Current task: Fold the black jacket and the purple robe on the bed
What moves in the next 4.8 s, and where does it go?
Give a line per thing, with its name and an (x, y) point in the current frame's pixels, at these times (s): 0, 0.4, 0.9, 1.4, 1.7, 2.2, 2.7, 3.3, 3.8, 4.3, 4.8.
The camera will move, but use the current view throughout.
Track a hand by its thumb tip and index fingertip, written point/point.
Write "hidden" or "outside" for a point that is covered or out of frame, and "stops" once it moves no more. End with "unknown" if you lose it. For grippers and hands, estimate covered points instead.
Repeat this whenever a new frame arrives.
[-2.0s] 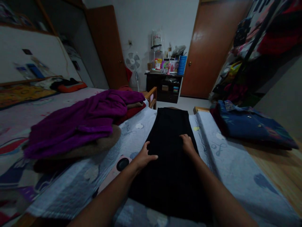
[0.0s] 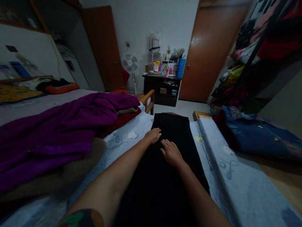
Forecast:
left hand: (161, 134)/(162, 131) (164, 128)/(165, 126) (169, 129)/(164, 122) (167, 125)/(163, 120) (167, 124)/(162, 118) (166, 124)/(162, 119) (164, 141)/(165, 136) (169, 169)/(169, 156) (169, 199)/(170, 177) (168, 220)/(172, 200) (169, 219)/(171, 195)
right hand: (162, 149)/(161, 142) (165, 149)/(166, 141) (165, 150)/(166, 141) (164, 150)/(166, 141) (165, 150)/(166, 141) (165, 150)/(166, 141) (165, 152)/(166, 143) (181, 188)/(178, 171) (174, 212)/(173, 187) (179, 225)/(175, 197) outside/(172, 209)

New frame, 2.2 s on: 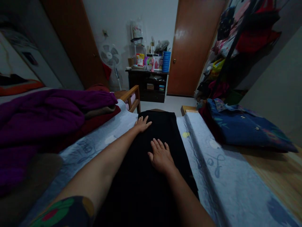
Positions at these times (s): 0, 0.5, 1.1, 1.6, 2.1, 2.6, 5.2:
left hand: (151, 123)/(147, 117) (148, 143)/(150, 136) (152, 178)/(153, 161) (153, 216)/(155, 187) outside/(155, 218) outside/(155, 211) unknown
right hand: (148, 153)/(150, 142) (149, 156)/(150, 145) (166, 200)/(164, 178) outside/(158, 200) outside/(157, 219) outside (190, 178)/(191, 182)

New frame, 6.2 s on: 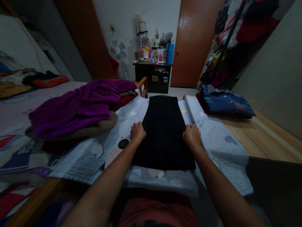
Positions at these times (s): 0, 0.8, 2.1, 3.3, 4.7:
black jacket: (164, 129) (164, 129) (164, 129) (164, 127) (161, 116)
left hand: (144, 131)/(143, 124) (161, 155)/(164, 152) (159, 162)/(164, 153) (172, 133)/(176, 127) (164, 126)/(169, 121)
right hand: (184, 131)/(185, 128) (166, 155)/(163, 146) (168, 160)/(161, 150) (169, 153)/(162, 149) (175, 129)/(167, 128)

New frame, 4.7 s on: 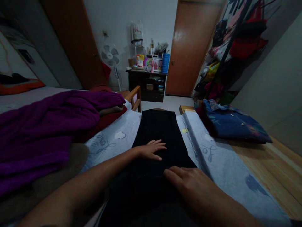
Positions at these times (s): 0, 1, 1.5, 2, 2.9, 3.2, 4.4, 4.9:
black jacket: (157, 158) (157, 149) (161, 132) (162, 121) (157, 124) (157, 123) (159, 122) (159, 122)
left hand: (161, 161)/(168, 149) (178, 160)/(184, 154) unknown
right hand: (181, 188)/(168, 185) (179, 171)/(167, 171) (176, 126)/(169, 122) (166, 101)/(164, 97) (161, 110)/(162, 105) (155, 113)/(157, 110) (181, 132)/(182, 132) (181, 130)/(180, 128)

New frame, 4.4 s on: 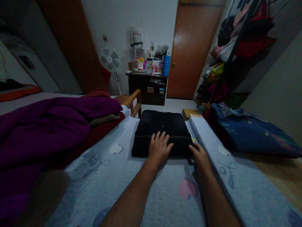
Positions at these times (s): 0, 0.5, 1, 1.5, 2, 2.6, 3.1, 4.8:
left hand: (172, 143)/(170, 136) (171, 143)/(169, 135) (172, 143)/(169, 135) (170, 141)/(165, 135) (169, 141)/(164, 134) (170, 143)/(165, 134) (149, 133)/(150, 129) unknown
right hand: (189, 145)/(189, 143) (190, 142)/(187, 140) (190, 145)/(189, 139) (187, 145)/(187, 144) (188, 142)/(186, 135) (176, 138)/(181, 133) (167, 141)/(167, 136) (182, 128)/(179, 131)

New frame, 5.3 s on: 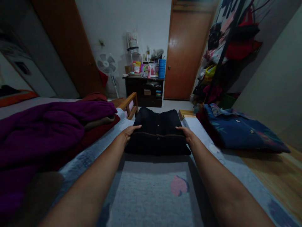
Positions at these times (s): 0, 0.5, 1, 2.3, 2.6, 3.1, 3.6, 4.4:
black jacket: (158, 143) (159, 160) outside outside stops

